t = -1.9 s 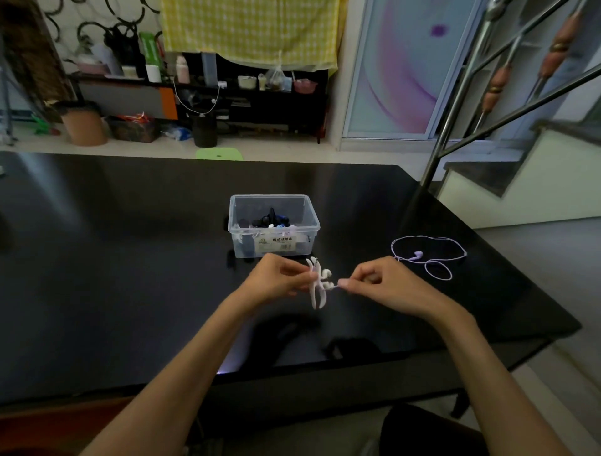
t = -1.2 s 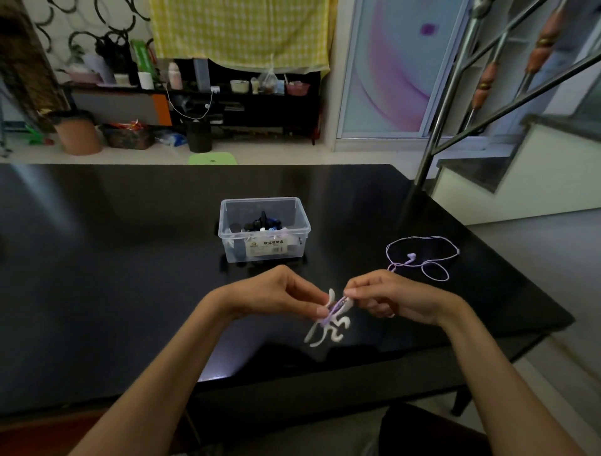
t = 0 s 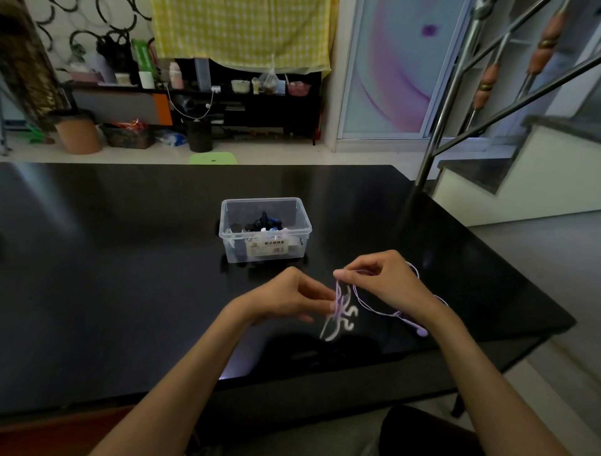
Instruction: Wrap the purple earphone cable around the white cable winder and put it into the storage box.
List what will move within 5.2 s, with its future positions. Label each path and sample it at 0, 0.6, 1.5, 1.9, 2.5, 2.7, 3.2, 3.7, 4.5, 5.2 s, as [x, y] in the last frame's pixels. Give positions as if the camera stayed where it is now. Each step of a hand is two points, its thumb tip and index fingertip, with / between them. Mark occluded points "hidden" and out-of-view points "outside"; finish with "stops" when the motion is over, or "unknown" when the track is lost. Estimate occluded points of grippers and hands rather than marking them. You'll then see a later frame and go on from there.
white cable winder: [340, 315] [341, 321] [301, 256] [307, 290] [335, 299] [333, 271] [289, 256] [318, 317] [305, 226] [219, 210]
purple earphones: [374, 303] [374, 304] [389, 280] [350, 297] [355, 300] [347, 296] [312, 294] [343, 317] [331, 285] [310, 276]
left hand: [334, 305]/[342, 300] [337, 308]/[344, 306] [295, 253]/[298, 255] [316, 282]/[313, 288] [329, 295]/[339, 286] [326, 268]/[330, 260] [288, 250]/[290, 255] [320, 309]/[327, 305] [296, 217]/[313, 213] [218, 206]/[227, 203]
right hand: [336, 273]/[335, 276] [348, 278]/[344, 282] [316, 274]/[310, 294] [331, 282]/[325, 279] [342, 283]/[334, 290] [343, 265]/[337, 278] [309, 280]/[300, 285] [338, 305]/[341, 302] [343, 324]/[331, 299] [413, 295]/[412, 283]

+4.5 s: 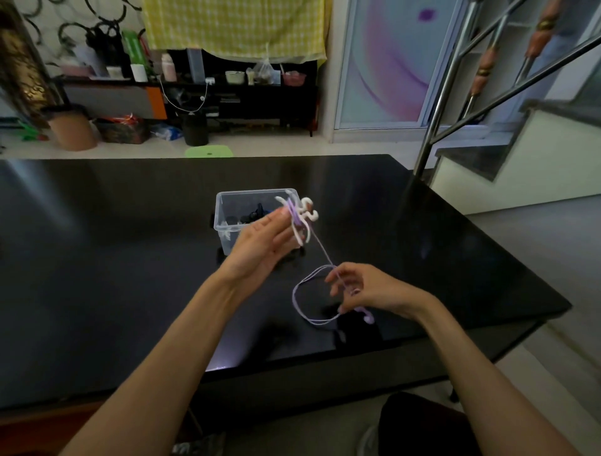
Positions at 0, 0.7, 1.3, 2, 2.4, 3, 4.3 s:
white cable winder: [299, 216] [212, 202] [290, 226] [279, 228] [280, 232] [312, 252] [296, 231]
purple earphones: [327, 275] [306, 266] [304, 266] [307, 263] [308, 263] [324, 268] [312, 272]
left hand: [290, 207]/[307, 203] [211, 198]/[220, 195] [285, 218]/[301, 221] [275, 221]/[286, 223] [279, 227]/[290, 223] [311, 247]/[319, 244] [291, 234]/[290, 231]
right hand: [340, 313]/[327, 288] [409, 283]/[408, 272] [308, 240]/[295, 257] [312, 251]/[306, 255] [309, 252]/[303, 257] [318, 239]/[311, 238] [313, 249]/[308, 256]

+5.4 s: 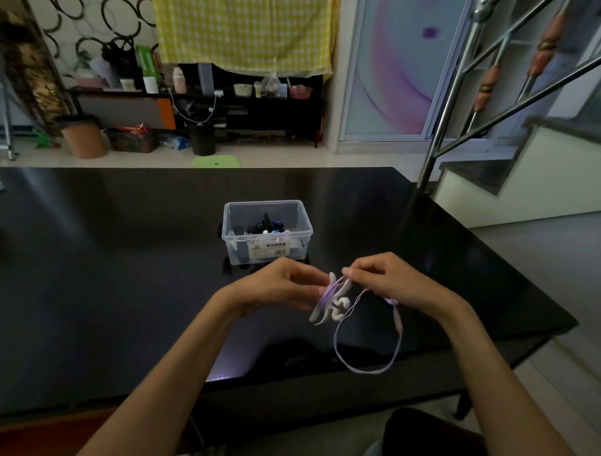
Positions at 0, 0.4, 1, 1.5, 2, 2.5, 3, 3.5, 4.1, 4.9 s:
white cable winder: [332, 300] [333, 255] [305, 243] [310, 241] [304, 247] [307, 262] [325, 326] [334, 262] [314, 262] [348, 309]
purple earphones: [349, 308] [358, 303] [328, 264] [325, 257] [320, 258] [310, 272] [352, 307] [331, 264] [332, 263] [357, 296]
left hand: [328, 291]/[341, 286] [324, 252]/[333, 242] [297, 244]/[305, 241] [304, 240]/[301, 238] [300, 250]/[298, 250] [305, 259]/[306, 257] [324, 314]/[339, 315] [325, 256]/[340, 253] [312, 255]/[322, 251] [353, 291]/[358, 306]
right hand: [341, 272]/[340, 288] [338, 247]/[334, 265] [327, 262]/[319, 263] [335, 254]/[326, 262] [333, 257]/[327, 261] [319, 285]/[307, 290] [357, 294]/[345, 295] [347, 265]/[338, 268] [341, 252]/[336, 254] [361, 256]/[351, 259]

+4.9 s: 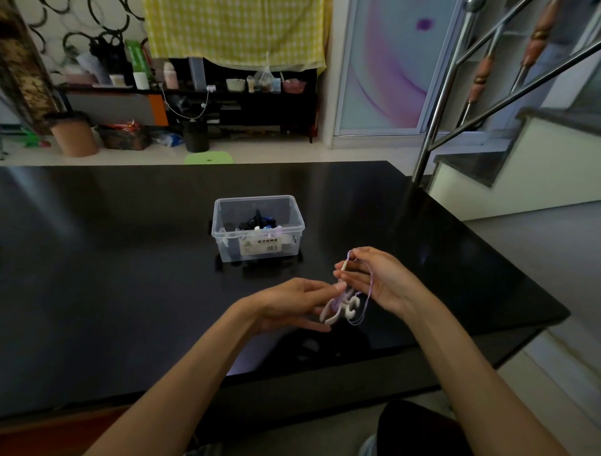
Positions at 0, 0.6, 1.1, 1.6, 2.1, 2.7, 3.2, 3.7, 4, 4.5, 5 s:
white cable winder: [340, 305] [333, 277] [316, 259] [306, 256] [315, 243] [322, 238] [327, 252] [333, 256] [334, 260] [318, 260] [306, 252]
purple earphones: [349, 291] [346, 276] [343, 269] [317, 266] [320, 256] [331, 260] [332, 271] [333, 276] [334, 274] [340, 273] [310, 258]
left hand: [344, 287]/[350, 301] [337, 280]/[342, 267] [323, 267]/[316, 252] [323, 265]/[308, 250] [311, 249]/[325, 241] [318, 252]/[322, 231] [326, 254]/[332, 239] [328, 254]/[336, 245] [328, 255]/[340, 251] [317, 254]/[326, 257] [305, 243]/[309, 246]
right hand: [352, 251]/[343, 254] [355, 249]/[350, 251] [343, 256]/[340, 248] [325, 257]/[334, 253] [323, 244]/[331, 237] [333, 245]/[345, 237] [332, 254]/[336, 238] [339, 255]/[327, 254] [342, 256]/[326, 260] [373, 249]/[360, 234] [321, 266]/[317, 274]

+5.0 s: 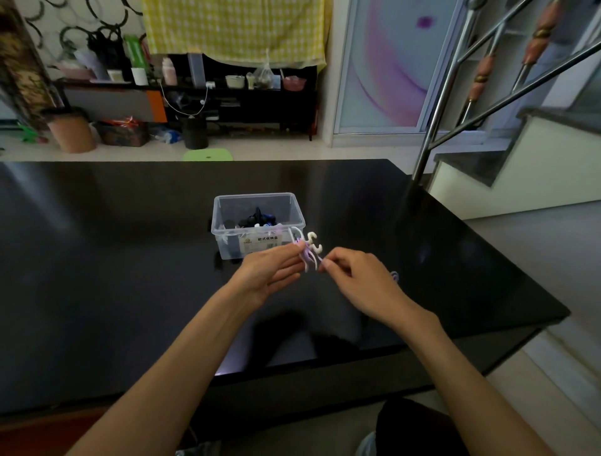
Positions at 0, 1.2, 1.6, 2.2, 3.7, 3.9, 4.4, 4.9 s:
white cable winder: [308, 249] [308, 248] [335, 281] [326, 275] [337, 330] [343, 318] [325, 248] [296, 217]
purple earphones: [312, 255] [320, 263] [336, 282] [332, 273] [339, 319] [342, 312] [326, 252] [299, 220]
left hand: [307, 240]/[311, 243] [316, 246]/[309, 240] [324, 279]/[340, 275] [336, 276]/[333, 268] [336, 323]/[342, 319] [333, 313]/[350, 316] [326, 249]/[325, 245] [302, 225]/[299, 211]
right hand: [322, 263]/[318, 272] [325, 269]/[320, 270] [342, 262]/[339, 272] [328, 266]/[332, 271] [337, 307]/[335, 302] [356, 296]/[347, 293] [341, 255]/[333, 244] [307, 214]/[310, 204]

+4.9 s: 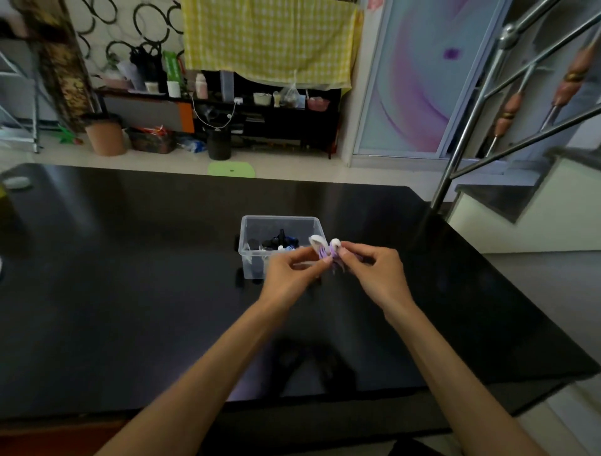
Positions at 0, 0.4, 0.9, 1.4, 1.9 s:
white cable winder: [326, 251] [282, 228] [270, 244] [274, 243] [270, 249]
purple earphones: [329, 254] [286, 228] [272, 246] [275, 247] [271, 253]
left hand: [332, 260]/[329, 245] [282, 230]/[271, 224] [268, 239]/[258, 231] [263, 245]/[268, 245] [253, 254]/[257, 254]
right hand: [338, 248]/[339, 238] [282, 227]/[284, 219] [271, 236]/[280, 248] [282, 240]/[281, 253] [279, 250]/[270, 255]

